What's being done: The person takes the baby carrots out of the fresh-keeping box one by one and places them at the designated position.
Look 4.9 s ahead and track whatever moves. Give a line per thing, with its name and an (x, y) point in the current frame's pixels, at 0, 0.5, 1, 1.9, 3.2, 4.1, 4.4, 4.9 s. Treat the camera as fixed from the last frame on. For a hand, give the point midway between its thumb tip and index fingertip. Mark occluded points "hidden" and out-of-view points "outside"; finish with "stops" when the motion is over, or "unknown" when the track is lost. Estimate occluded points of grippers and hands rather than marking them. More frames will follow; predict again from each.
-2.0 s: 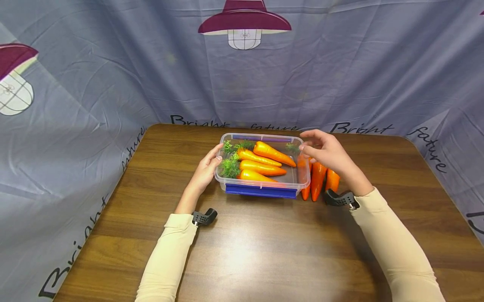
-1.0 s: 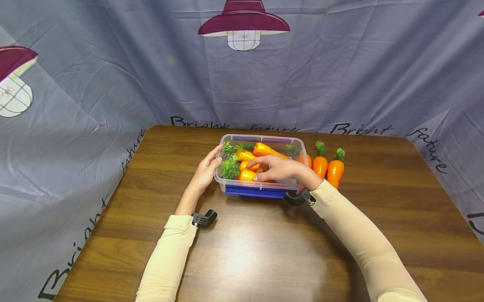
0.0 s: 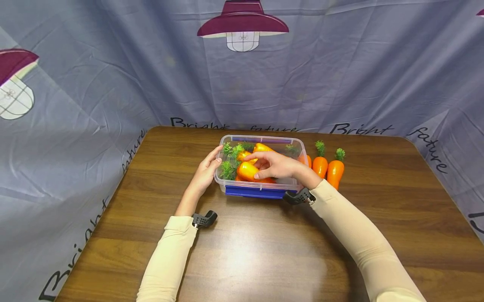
orange toy carrot: (253, 174) (268, 156) (291, 152) (346, 169) (352, 183) stops
right hand: (254, 169) (272, 144) (299, 136) (358, 155) (361, 169) (364, 169) (365, 169) (367, 167)

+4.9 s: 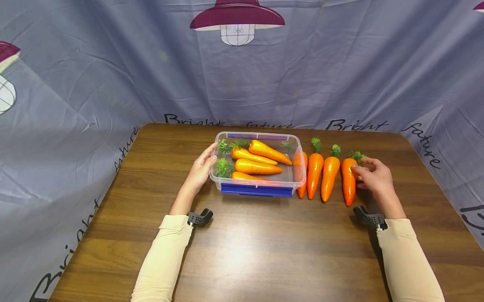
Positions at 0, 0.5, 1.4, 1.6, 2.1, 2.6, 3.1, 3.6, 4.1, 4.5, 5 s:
orange toy carrot: (249, 178) (249, 178) (249, 178) (249, 178) (249, 178) (249, 178) (240, 178) (239, 177) (247, 172) (257, 166) (266, 151)
right hand: (363, 163) (363, 162) (322, 129) (305, 128) (268, 149) (246, 172) (244, 180) (243, 177) (249, 166) (256, 157) (272, 134)

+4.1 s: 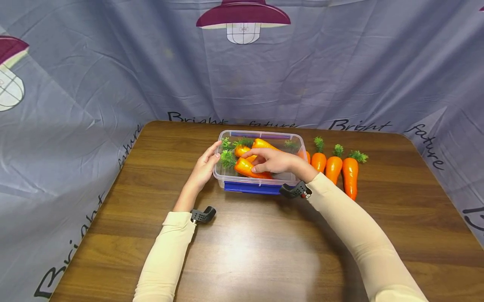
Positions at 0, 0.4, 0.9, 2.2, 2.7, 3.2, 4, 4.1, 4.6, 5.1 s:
orange toy carrot: (252, 170) (262, 164) (271, 150) (330, 150) (353, 165) (370, 176) (367, 181) (366, 181) (367, 182) (363, 182)
right hand: (252, 165) (260, 156) (275, 133) (339, 134) unknown

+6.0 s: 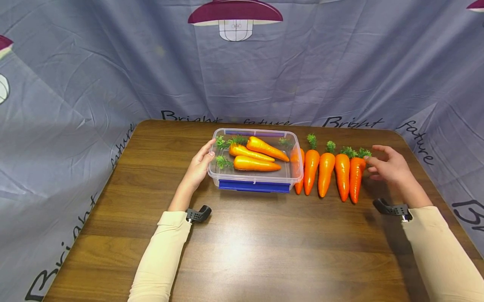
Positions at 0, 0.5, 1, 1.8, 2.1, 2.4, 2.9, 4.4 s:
orange toy carrot: (255, 164) (255, 164) (255, 164) (252, 164) (250, 168) (250, 170) (251, 169) (300, 147)
right hand: (375, 151) (329, 132) (288, 133) (253, 154) (251, 163) (251, 167) (251, 167) (308, 132)

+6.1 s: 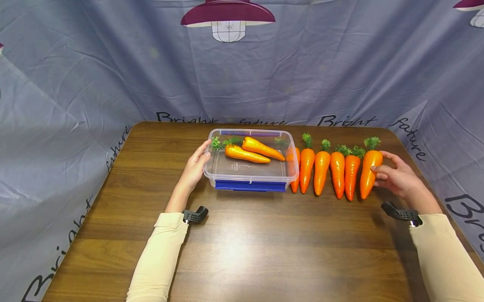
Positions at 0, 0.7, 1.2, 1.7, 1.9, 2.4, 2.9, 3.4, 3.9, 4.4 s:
right hand: (381, 161) (374, 163) (378, 163) (383, 158) (385, 152) (350, 127) (289, 123) (260, 136) (256, 147) (256, 149)

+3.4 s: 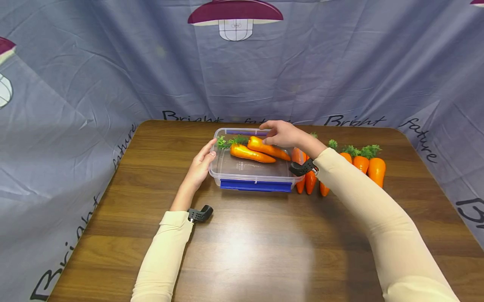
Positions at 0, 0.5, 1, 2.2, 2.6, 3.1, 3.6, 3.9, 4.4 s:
orange toy carrot: (267, 148) (265, 152) (265, 154) (278, 138) (310, 138) (351, 150) (385, 163) (396, 171) (393, 180)
right hand: (266, 136) (261, 146) (261, 149) (273, 128) (307, 125) (352, 135) (389, 150) (402, 159) (402, 168)

